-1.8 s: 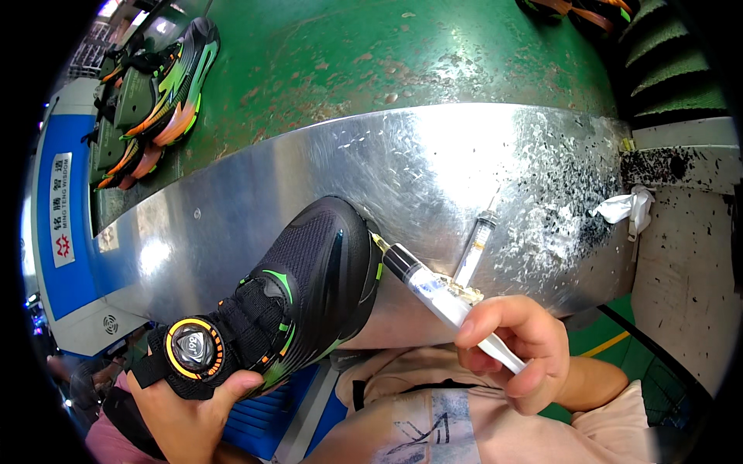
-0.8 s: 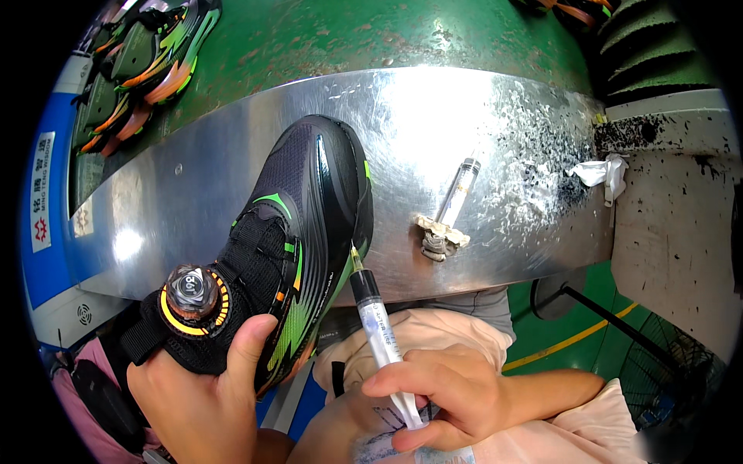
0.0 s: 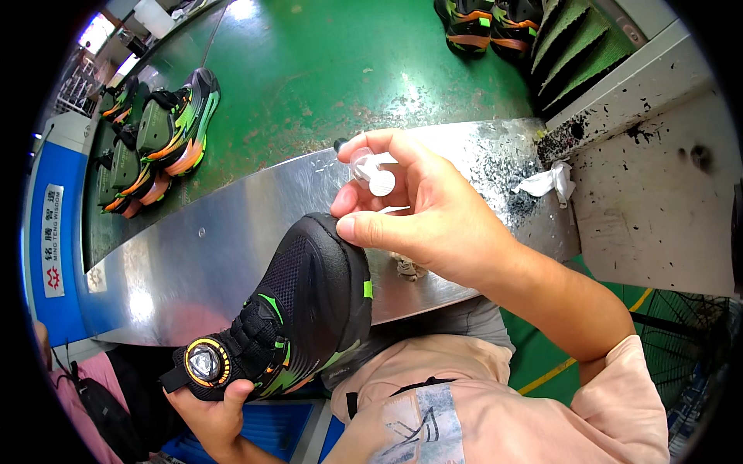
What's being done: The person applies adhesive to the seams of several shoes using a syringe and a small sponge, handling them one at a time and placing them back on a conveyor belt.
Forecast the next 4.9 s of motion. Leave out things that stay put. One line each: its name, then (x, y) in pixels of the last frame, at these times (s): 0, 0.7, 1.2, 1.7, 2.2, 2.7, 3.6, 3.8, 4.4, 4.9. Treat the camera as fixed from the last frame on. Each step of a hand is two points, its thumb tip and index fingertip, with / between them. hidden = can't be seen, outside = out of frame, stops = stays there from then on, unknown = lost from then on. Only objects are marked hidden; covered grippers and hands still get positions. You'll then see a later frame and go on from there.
black, green and orange sneaker: (290, 313) (293, 321) (247, 311) (256, 329) (235, 220) (456, 25) stops
black, green and orange sneaker: (180, 122) (180, 122) (180, 122) (180, 122) (180, 122) (180, 122) (180, 122) (180, 122) (190, 136) (196, 250)
syringe with black adhesive: (365, 166) (361, 175) (521, 157) (538, 195) (548, 194) (562, 229) (534, 248) (529, 248) (546, 233) (536, 226)
left hand: (250, 386)/(205, 348) (253, 394)/(204, 348) (234, 365)/(194, 345) (228, 372)/(218, 373) (194, 261)/(164, 235) (423, 12)/(402, 13) (244, 147)/(218, 134) (135, 172)/(118, 189) (169, 143)/(160, 144) (176, 304)/(153, 278)
right hand: (344, 228)/(343, 162) (354, 242)/(344, 178) (548, 166)/(522, 148) (578, 189)/(552, 183) (589, 188)/(558, 187) (604, 253)/(570, 238) (532, 308)/(533, 267) (534, 306)/(540, 252) (568, 277)/(546, 240) (546, 261)/(535, 238)

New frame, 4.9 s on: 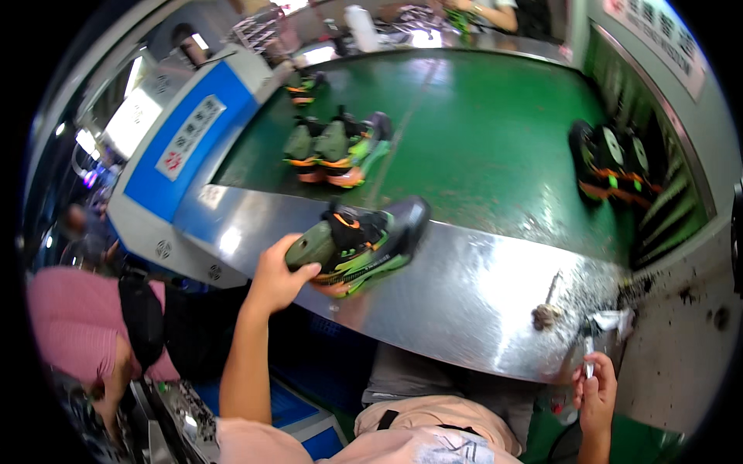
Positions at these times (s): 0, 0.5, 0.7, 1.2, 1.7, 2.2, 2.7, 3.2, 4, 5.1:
black, green and orange sneaker: (360, 246) (392, 244) (402, 264) (395, 332) (381, 332) (377, 336) (381, 343) (388, 340) (412, 316) (449, 314)
syringe with black adhesive: (589, 348) (593, 340) (595, 335) (601, 322) (405, 292) (398, 306) (449, 353) (491, 381) (529, 350) (536, 332)
left hand: (314, 269)/(306, 241) (368, 252)/(351, 224) (371, 275)/(366, 244) (363, 343)/(370, 336) (360, 354)/(371, 345) (360, 361)/(371, 350) (348, 371)/(358, 359) (347, 356)/(352, 348) (363, 324)/(367, 266) (417, 343)/(388, 294)
right hand: (583, 375)/(584, 358) (593, 359)/(592, 342) (587, 354)/(587, 337) (619, 332)/(590, 321) (410, 222)/(377, 278) (363, 258)/(381, 301) (440, 324)/(434, 352) (494, 374)/(474, 386) (597, 346)/(534, 352) (576, 365)/(533, 350)

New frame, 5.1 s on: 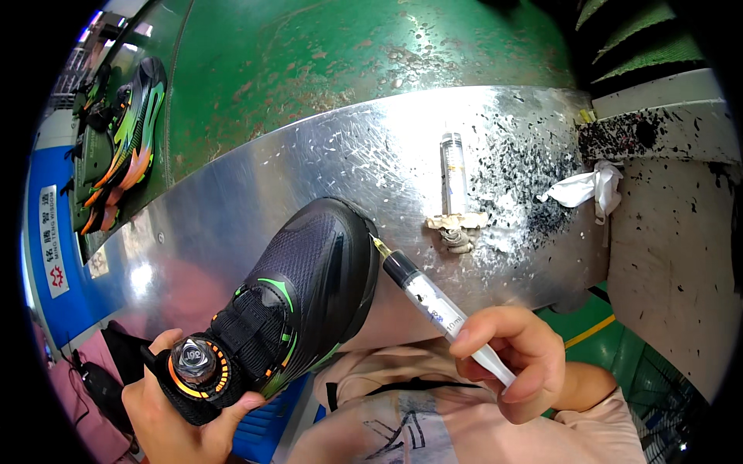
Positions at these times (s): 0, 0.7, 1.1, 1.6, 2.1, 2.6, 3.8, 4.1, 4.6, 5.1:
black, green and orange sneaker: (284, 302) (287, 327) (285, 338) (285, 338) (286, 339) (290, 341) (163, 258) (196, 274) (242, 362) (233, 348)
syringe with black adhesive: (438, 306) (390, 389) (378, 418) (374, 184) (352, 184) (365, 174) (571, 226) stops
clear syringe with padded plunger: (454, 191) (454, 191) (454, 191) (454, 191) (454, 191) (454, 191) (454, 191) (465, 245) (521, 312) (214, 355)
left hand: (253, 395)/(183, 345) (263, 388)/(224, 370) (253, 384)/(224, 370) (254, 426)/(218, 396) (252, 418)/(216, 397) (265, 427)/(216, 405) (156, 355)/(63, 222) (177, 293)/(156, 234) (295, 430)/(301, 431) (296, 437)/(302, 434)
right hand: (543, 396)/(450, 322) outside/(389, 406) outside/(375, 432) (323, 257)/(345, 146) (301, 268)/(313, 167) (320, 253)/(328, 166) (502, 296)/(517, 232) (451, 313)/(459, 268) (495, 364)/(513, 317) (168, 444)/(220, 345)

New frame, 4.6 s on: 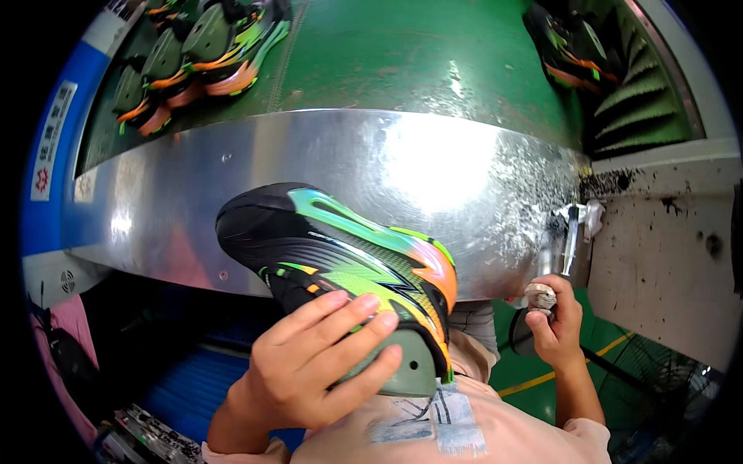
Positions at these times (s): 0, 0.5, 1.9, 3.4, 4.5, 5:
black, green and orange sneaker: (348, 273) (322, 268) (338, 298) (331, 275) (422, 234) (423, 223)
clear syringe with padded plunger: (543, 278) (380, 228) (482, 332) (361, 293) (545, 272) (557, 262)
left hand: (374, 359)/(390, 354) (374, 368)/(391, 357) (353, 384)/(368, 383) (371, 379)/(382, 374) (386, 275)/(420, 173) (425, 187)/(410, 108)
right hand: (524, 318)/(534, 287) (519, 198)/(389, 225) (574, 350)/(494, 320) (283, 311)/(423, 277) (584, 312)/(513, 285) (585, 346)/(517, 292)

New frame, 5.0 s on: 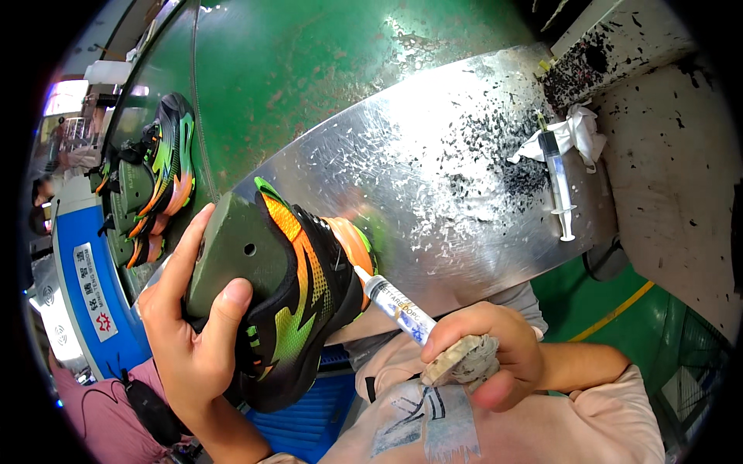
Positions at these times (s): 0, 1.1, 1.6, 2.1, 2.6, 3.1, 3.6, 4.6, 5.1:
black, green and orange sneaker: (284, 296) outside stops
black, green and orange sneaker: (165, 160) (158, 154) (180, 258) (212, 334) (235, 324) (258, 348) (264, 336) (259, 340) (277, 360)
clear syringe with padded plunger: (420, 325) (514, 275) (542, 252) (507, 237) (557, 217) (351, 345) (248, 334) (253, 367) (373, 387)
left hand: (239, 286)/(208, 210) (141, 169)/(115, 178) (188, 278)/(175, 262) (239, 340)/(195, 265) (247, 332)/(216, 306) (320, 405)/(321, 402) (322, 413)/(321, 406) (321, 417)/(321, 410) (332, 411)/(333, 411)
right hand: (503, 438)/(423, 339) (511, 319)/(530, 275) (547, 307)/(546, 232) (538, 259)/(509, 226) (611, 215)/(558, 201) outside/(352, 346) (187, 330)/(241, 334) (211, 437)/(277, 357) (422, 463)/(390, 387)

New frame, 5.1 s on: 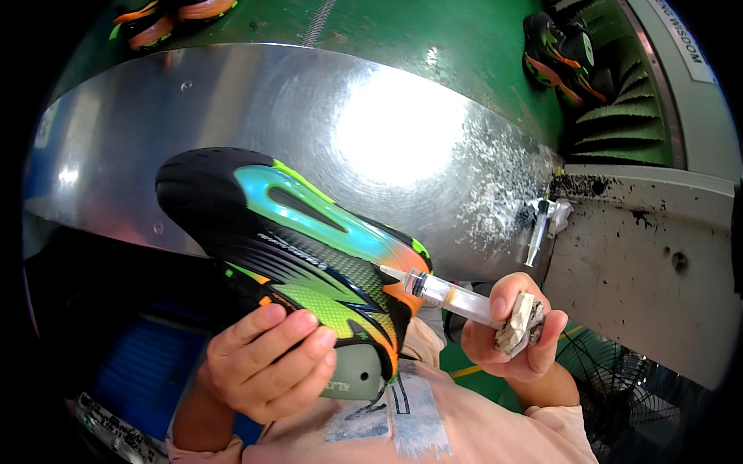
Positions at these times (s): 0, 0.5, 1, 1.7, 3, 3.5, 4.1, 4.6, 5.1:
black, green and orange sneaker: (296, 261) (306, 261) (301, 245) (290, 229) (321, 256) (422, 214) (453, 184) (317, 192) (266, 128)
syringe with black adhesive: (537, 232) (537, 232) (537, 232) (537, 232) (537, 232) (537, 232) (537, 232) (537, 232) (547, 245)
clear syringe with padded plunger: (470, 305) (488, 314) (447, 284) (392, 283) (482, 332) (480, 287) (489, 272) (426, 226) (459, 227)
left hand: (316, 359)/(325, 358) (310, 352)/(323, 355) (320, 357)/(330, 353) (328, 363)/(343, 358) (316, 354)/(324, 349) (387, 243)/(439, 194) (462, 159)/(457, 67) (197, 207)/(234, 41) (251, 72)/(253, 73)
right hand: (582, 320)/(477, 309) (595, 316)/(488, 310) (518, 277)/(470, 237) (435, 339)/(399, 196) (582, 367)/(484, 344) (567, 311)/(488, 289) (561, 324)/(515, 274) (474, 289)/(482, 244) (519, 282)/(534, 257)

